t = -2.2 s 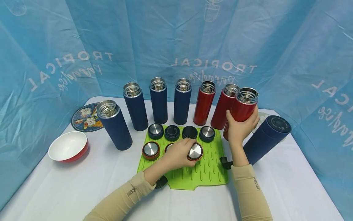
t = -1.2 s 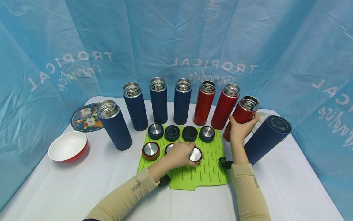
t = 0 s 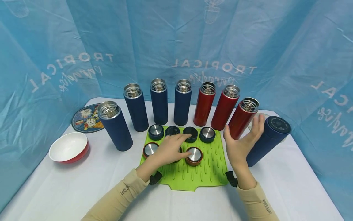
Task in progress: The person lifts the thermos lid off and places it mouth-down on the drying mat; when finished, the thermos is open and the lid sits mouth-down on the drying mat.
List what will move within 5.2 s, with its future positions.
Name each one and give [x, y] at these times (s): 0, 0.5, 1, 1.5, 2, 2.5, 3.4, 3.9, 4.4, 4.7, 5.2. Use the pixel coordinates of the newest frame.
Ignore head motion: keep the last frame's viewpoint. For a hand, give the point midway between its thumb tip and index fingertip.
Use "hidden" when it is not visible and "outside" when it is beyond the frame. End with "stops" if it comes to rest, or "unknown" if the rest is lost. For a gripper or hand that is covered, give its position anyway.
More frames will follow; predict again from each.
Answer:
navy blue thermos: [264, 143] [264, 143] [262, 143] [260, 144] [234, 141] [219, 139] [207, 138] [206, 135] stops
navy blue thermos lid: [277, 127] [277, 127] [277, 127] [273, 125] [216, 129] [188, 136] [174, 134] stops
left hand: [188, 144] [173, 137] [158, 141] [145, 153] [145, 151] [162, 139] [172, 125] [169, 123] [168, 129] [174, 128] [175, 135]
right hand: [236, 120] [270, 131] [261, 137] [256, 136] [223, 136] [202, 138] [186, 136] [184, 134] stops

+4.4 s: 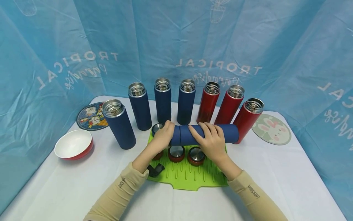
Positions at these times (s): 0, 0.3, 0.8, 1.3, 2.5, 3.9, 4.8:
navy blue thermos: [209, 134] [211, 133] [210, 134] [211, 134] [212, 134] [222, 127] [261, 139]
navy blue thermos lid: [175, 135] [176, 133] [176, 133] [175, 135] [177, 134] [184, 141] [221, 160]
left hand: [172, 128] [177, 127] [178, 135] [177, 129] [175, 139] [183, 139] [216, 160]
right hand: [188, 132] [189, 132] [189, 132] [188, 132] [190, 133] [215, 123] [257, 131]

